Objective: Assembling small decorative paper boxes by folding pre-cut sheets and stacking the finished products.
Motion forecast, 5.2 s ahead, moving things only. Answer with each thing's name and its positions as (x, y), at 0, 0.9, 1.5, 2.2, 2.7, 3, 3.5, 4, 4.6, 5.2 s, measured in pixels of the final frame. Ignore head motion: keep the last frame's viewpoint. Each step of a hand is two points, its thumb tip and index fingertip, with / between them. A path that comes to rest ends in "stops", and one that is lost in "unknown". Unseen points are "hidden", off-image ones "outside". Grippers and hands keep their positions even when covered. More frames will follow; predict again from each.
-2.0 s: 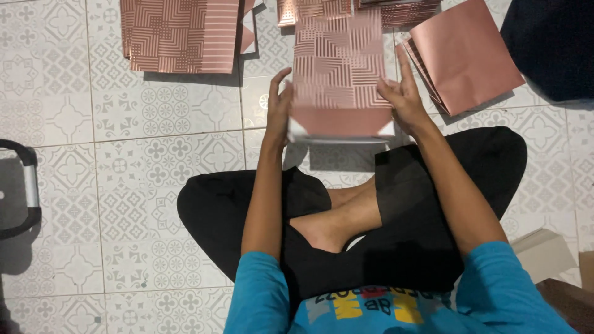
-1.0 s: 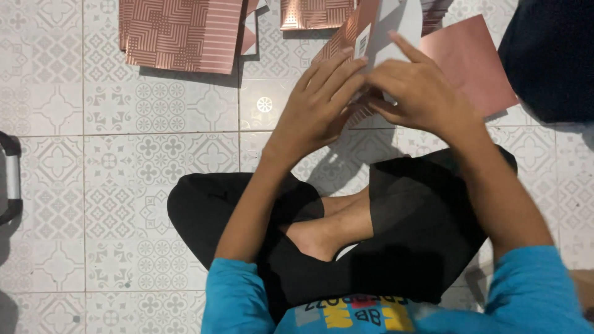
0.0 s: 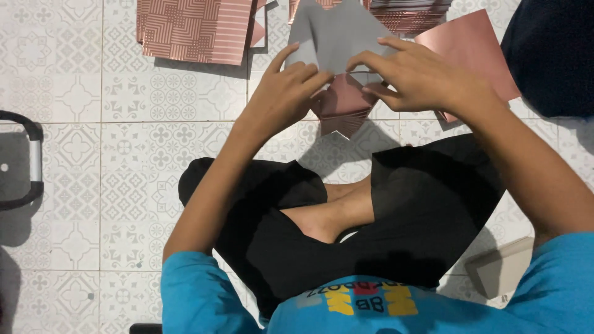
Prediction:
rose-gold patterned paper bag: (340, 63) (356, 49) (360, 46) (353, 45) (345, 46) (353, 47) (343, 66) (347, 76) (349, 73) (351, 68)
left hand: (320, 90)/(324, 79) (335, 98)/(338, 83) (344, 106)/(351, 98) (347, 105)/(342, 98) (342, 105)/(339, 100) (347, 108)/(346, 104) (323, 90)/(335, 60) (336, 120)/(331, 116) (339, 113)/(336, 110) (350, 113)/(349, 108)
right hand: (377, 87)/(356, 64) (364, 92)/(358, 75) (359, 100)/(357, 94) (367, 94)/(364, 87) (358, 101)/(354, 96) (352, 107)/(353, 98) (368, 122)/(362, 120) (349, 126)/(359, 111) (350, 117)/(349, 109) (348, 116)/(351, 108)

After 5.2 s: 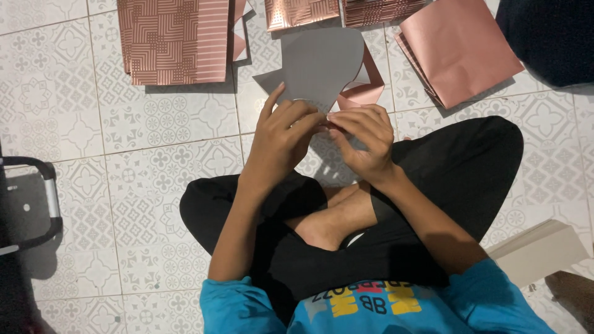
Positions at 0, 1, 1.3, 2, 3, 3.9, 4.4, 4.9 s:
rose-gold patterned paper bag: (322, 81) (298, 81) (296, 82) (299, 97) (304, 90) (343, 90) (346, 78) (347, 80)
left hand: (328, 124)/(325, 120) (327, 127)/(323, 119) (319, 117)/(317, 125) (325, 130)/(325, 138) (331, 128)/(325, 139) (295, 115)/(301, 121) (351, 138)/(336, 122) (349, 129)/(344, 119)
right hand: (327, 127)/(329, 120) (342, 125)/(338, 122) (340, 126)/(339, 121) (340, 128)/(336, 128) (343, 132)/(347, 129) (348, 129)/(343, 116) (359, 123)/(353, 117) (358, 122)/(351, 116)

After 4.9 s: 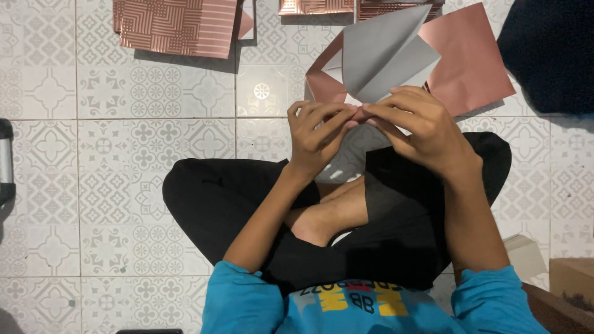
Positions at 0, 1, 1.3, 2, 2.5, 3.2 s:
rose-gold patterned paper bag: (367, 70) (368, 76) (376, 76) (379, 87) (377, 91) (366, 85)
left hand: (358, 122)/(356, 111) (350, 119)/(354, 116) (340, 116)/(344, 112) (337, 117)/(346, 118) (332, 119)/(343, 115) (311, 107)/(318, 88)
right hand: (372, 115)/(367, 108) (363, 118)/(367, 118) (369, 111)/(373, 115) (349, 112)/(351, 110) (362, 110)/(369, 116) (405, 113)/(390, 99)

